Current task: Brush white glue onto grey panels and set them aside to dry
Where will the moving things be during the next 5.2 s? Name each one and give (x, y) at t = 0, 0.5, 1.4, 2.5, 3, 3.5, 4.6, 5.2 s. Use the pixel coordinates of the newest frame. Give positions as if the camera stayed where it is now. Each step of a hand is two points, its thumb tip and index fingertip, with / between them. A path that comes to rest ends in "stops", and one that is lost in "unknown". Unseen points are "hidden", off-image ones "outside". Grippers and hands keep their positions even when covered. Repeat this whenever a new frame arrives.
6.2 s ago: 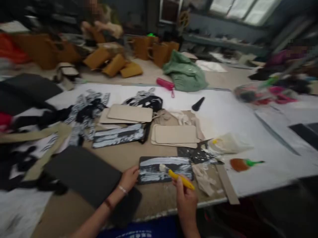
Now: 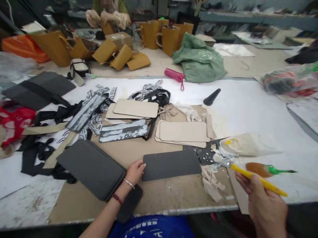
yellow-handled glue brush: (248, 175) (165, 162) (204, 162) (197, 178) (214, 175) (199, 174) (174, 160) (202, 172)
left hand: (147, 164)/(144, 167) (143, 183)/(149, 174) (141, 180)/(149, 174) (141, 179)/(146, 172) unknown
right hand: (243, 175)/(237, 175) (168, 162)/(169, 161) (209, 161)/(203, 165) (199, 178)/(196, 178) (221, 176)/(212, 172) (202, 179)/(198, 173) (176, 161)/(174, 160) (203, 176)/(203, 170)

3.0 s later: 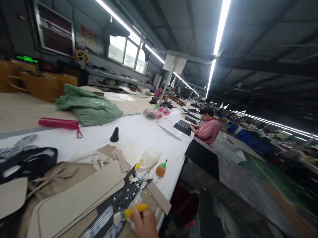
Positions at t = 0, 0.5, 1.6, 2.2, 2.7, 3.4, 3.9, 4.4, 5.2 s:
yellow-handled glue brush: (131, 212) (114, 233) outside (117, 226) outside (120, 237) (117, 226) outside outside
grey rounded panel: (105, 221) (105, 221) (105, 221) (105, 221) outside outside outside stops
right hand: (134, 209)/(131, 210) (116, 236)/(115, 231) outside (115, 231)/(120, 220) outside outside/(121, 230) (114, 237)/(115, 226) outside outside

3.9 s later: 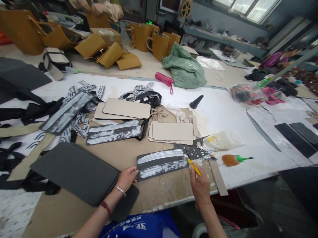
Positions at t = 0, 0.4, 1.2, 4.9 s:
yellow-handled glue brush: (192, 165) (173, 172) (168, 173) (171, 173)
grey rounded panel: (162, 163) (162, 163) (163, 162) (180, 105)
left hand: (140, 171)/(139, 174) (140, 170)/(138, 174) (138, 171)/(138, 174) (52, 159)/(49, 151)
right hand: (190, 169)/(190, 164) (174, 175)/(173, 170) (167, 175)/(168, 171) (173, 175)/(173, 172)

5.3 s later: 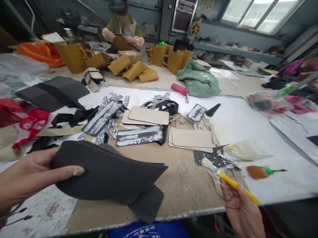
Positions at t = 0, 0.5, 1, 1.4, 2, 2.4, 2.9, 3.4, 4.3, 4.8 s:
yellow-handled glue brush: (231, 182) (266, 193) (220, 178) (252, 184) (207, 171) (178, 165) (224, 176) (234, 172) (249, 166) (203, 181)
grey rounded panel: (107, 172) (185, 169) (182, 171) (188, 170) (187, 172) stops
left hand: (78, 169)/(78, 157) (170, 160)/(166, 157) (166, 166)/(161, 161) (173, 167)/(167, 162) (166, 177)/(169, 169) (165, 183)/(171, 177) (163, 183)/(170, 178) (162, 182)/(170, 177) (165, 181)/(172, 176) (160, 184)/(166, 179)
right hand: (238, 183)/(233, 181) (275, 198)/(268, 194) (228, 179)/(222, 178) (257, 186)/(251, 183) (212, 171)/(209, 171) (182, 163)/(180, 164) (227, 176)/(221, 180) unknown

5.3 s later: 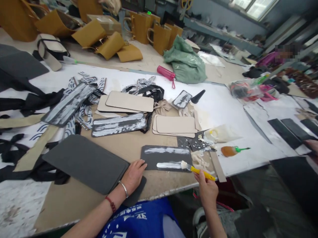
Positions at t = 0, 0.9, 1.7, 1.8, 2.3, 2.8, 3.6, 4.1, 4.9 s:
yellow-handled glue brush: (198, 171) (193, 160) (160, 161) (160, 161) (149, 167) (169, 169) (160, 161) (166, 157) (188, 167)
left hand: (140, 171)/(147, 166) (144, 171)/(148, 165) (141, 159)/(143, 156) (142, 160)/(143, 158) (141, 160)/(143, 162) stops
right hand: (202, 171)/(198, 175) (190, 163)/(188, 156) (161, 166)/(158, 159) (162, 166)/(159, 159) (153, 170)/(149, 164) (168, 171)/(168, 168) (166, 163)/(163, 160) (172, 158)/(169, 156) (185, 171)/(183, 164)

